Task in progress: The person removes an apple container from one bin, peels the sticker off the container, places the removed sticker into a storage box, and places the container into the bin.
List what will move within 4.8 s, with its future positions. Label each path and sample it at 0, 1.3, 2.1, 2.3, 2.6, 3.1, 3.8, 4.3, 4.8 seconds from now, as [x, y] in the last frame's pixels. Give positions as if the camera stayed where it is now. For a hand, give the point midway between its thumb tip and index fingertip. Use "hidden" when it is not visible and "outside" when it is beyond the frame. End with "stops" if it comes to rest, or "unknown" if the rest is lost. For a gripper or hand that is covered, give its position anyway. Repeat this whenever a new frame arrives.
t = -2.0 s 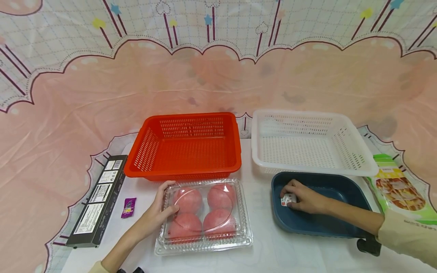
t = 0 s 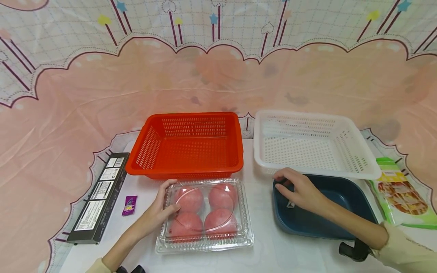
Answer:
left hand: [174, 192] [173, 190] [172, 187] [171, 187] [171, 187] [171, 188] [171, 189] [165, 190] [160, 177]
right hand: [269, 182] [229, 183] [229, 182] [230, 182] [230, 182] [230, 181] [233, 186] [232, 185] [233, 172]

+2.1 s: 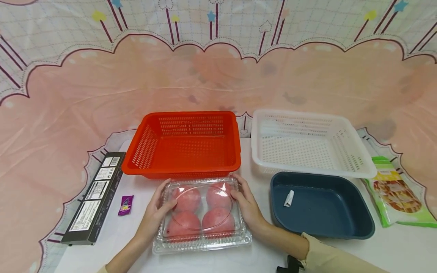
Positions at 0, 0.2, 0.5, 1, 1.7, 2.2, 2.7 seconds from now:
left hand: [169, 187] [168, 186] [168, 187] [168, 188] [168, 189] [162, 190] [157, 177]
right hand: [227, 182] [227, 181] [227, 182] [228, 181] [230, 185] [230, 184] [231, 172]

